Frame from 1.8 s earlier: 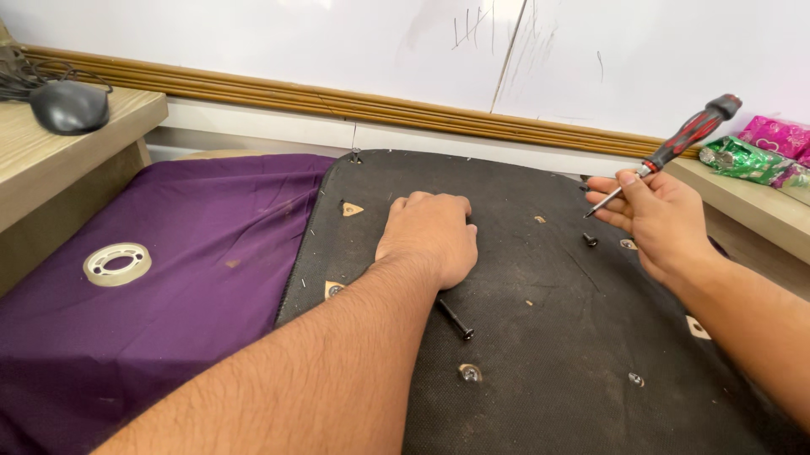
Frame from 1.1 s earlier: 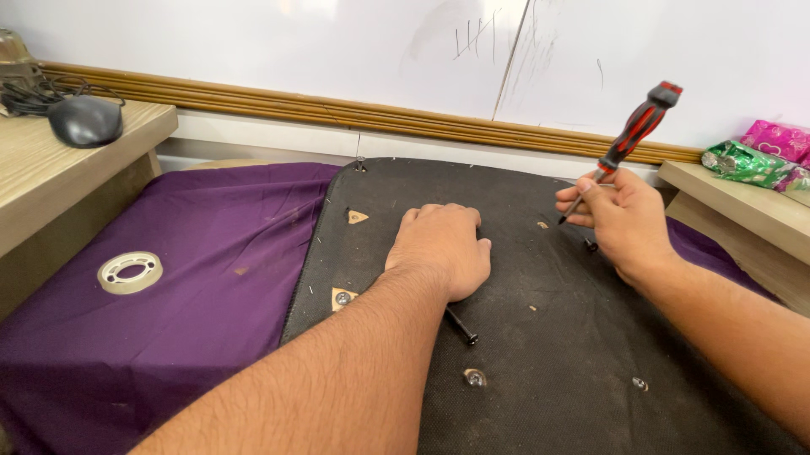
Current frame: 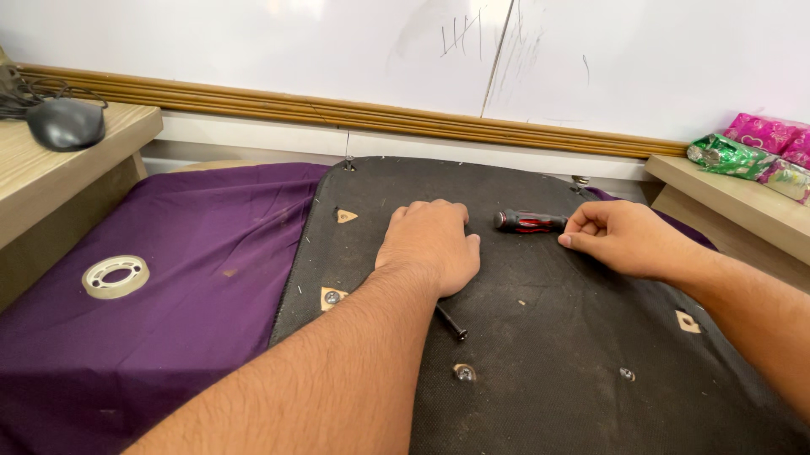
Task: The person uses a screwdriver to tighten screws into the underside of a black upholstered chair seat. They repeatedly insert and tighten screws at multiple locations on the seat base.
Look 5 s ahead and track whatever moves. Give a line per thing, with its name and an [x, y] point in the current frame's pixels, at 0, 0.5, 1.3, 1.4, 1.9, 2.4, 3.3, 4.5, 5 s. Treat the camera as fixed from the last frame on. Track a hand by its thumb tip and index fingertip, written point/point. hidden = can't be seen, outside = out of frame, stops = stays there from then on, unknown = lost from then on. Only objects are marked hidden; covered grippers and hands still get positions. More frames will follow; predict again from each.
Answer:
red and black screwdriver: [554, 224] [554, 224] [515, 203] stops
short black screw: [564, 221] [550, 205] [533, 219] stops
left hand: [473, 239]/[459, 225] [473, 240]/[457, 228] [533, 273]/[529, 235] [534, 272]/[526, 236] [533, 276]/[507, 243] stops
right hand: [561, 239]/[574, 246] [561, 193]/[549, 203] [534, 200]/[530, 216] [532, 204]/[528, 219] [528, 206]/[526, 205] [528, 202]/[525, 202] [531, 231]/[533, 217] [541, 219]/[539, 210] [539, 218]/[537, 212]

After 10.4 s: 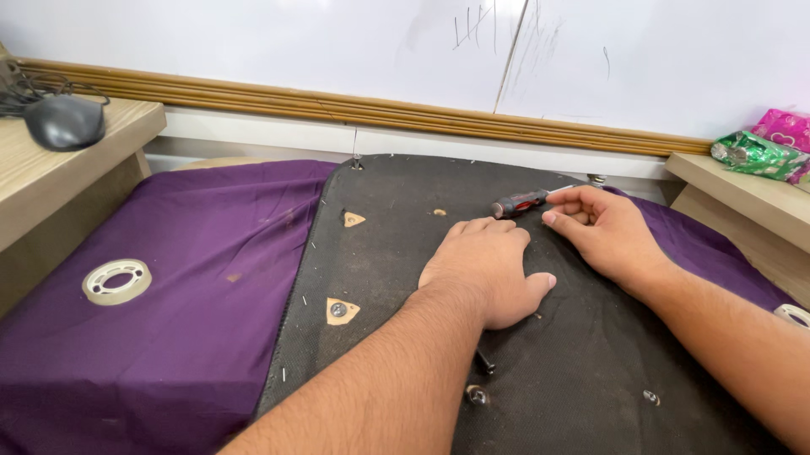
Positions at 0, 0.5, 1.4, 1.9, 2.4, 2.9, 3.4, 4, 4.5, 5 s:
left hand: [547, 280]/[517, 245] [544, 278]/[515, 238] [532, 266]/[507, 232] [510, 252]/[484, 215] stops

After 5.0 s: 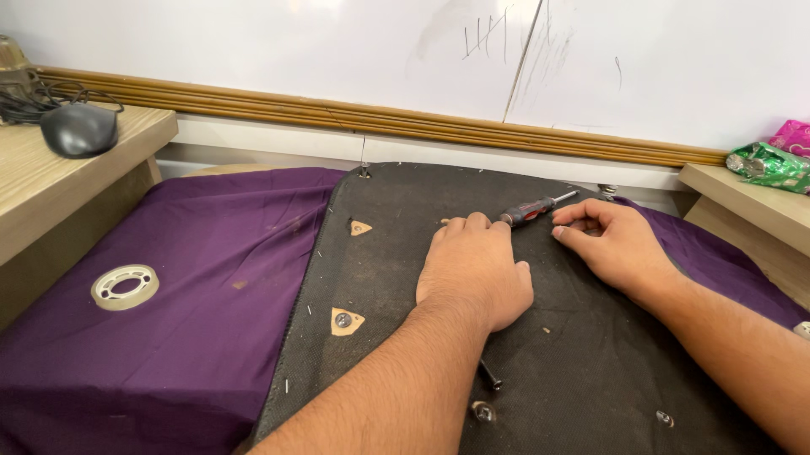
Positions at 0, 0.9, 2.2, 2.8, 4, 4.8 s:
right hand: [555, 234]/[557, 228] [557, 231]/[564, 218] [563, 222]/[566, 223] [565, 222]/[570, 225] [553, 227]/[564, 200] [563, 226]/[575, 203]

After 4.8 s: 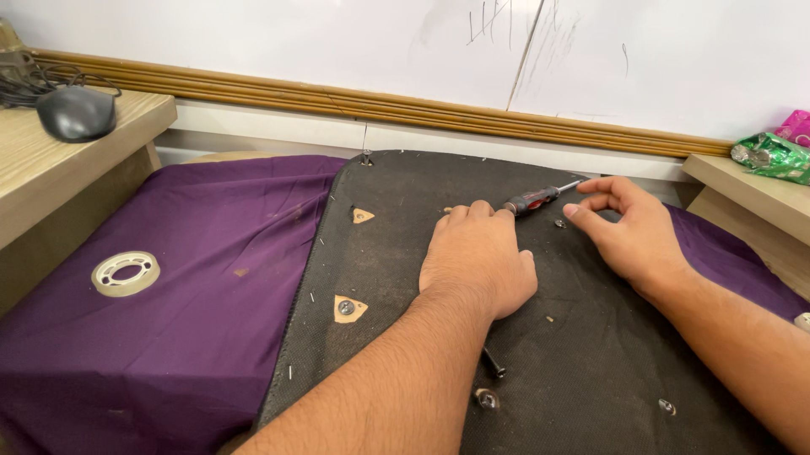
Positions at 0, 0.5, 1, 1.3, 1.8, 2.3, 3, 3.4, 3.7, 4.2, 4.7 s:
red and black screwdriver: [543, 196] [543, 196] [543, 196] [543, 196] [542, 194] [543, 193] [618, 162] [675, 150] [697, 96] [588, 146] [633, 143]
left hand: [523, 256]/[499, 213] [522, 254]/[498, 211] [522, 255]/[497, 212] [521, 255]/[497, 211] [523, 257]/[496, 216] [530, 264]/[498, 234] stops
right hand: [570, 215]/[582, 192] [563, 219]/[574, 199] [563, 221]/[569, 200] [565, 214]/[570, 196] [548, 205]/[544, 177] [548, 204]/[553, 192] [641, 153]/[626, 169] [681, 141]/[658, 163] [693, 98]/[665, 109] [571, 173]/[560, 180] [594, 171]/[588, 175]

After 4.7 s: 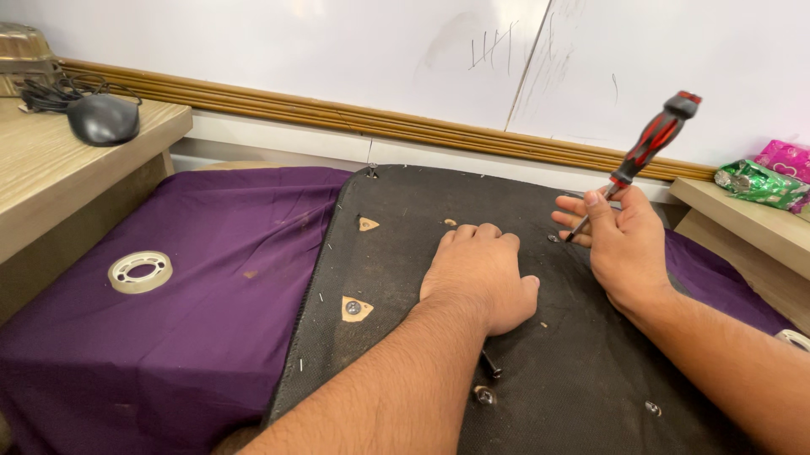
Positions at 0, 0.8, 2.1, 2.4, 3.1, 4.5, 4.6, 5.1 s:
red and black screwdriver: [629, 169] [597, 169] [607, 171] [604, 168] [602, 169] [604, 169] [605, 168] [586, 168]
right hand: [592, 194]/[587, 197] [573, 197]/[563, 201] [578, 200]/[568, 202] [574, 200]/[563, 201] [571, 199]/[558, 197] [568, 202]/[566, 204] [569, 201]/[562, 203] [564, 211]/[564, 204]

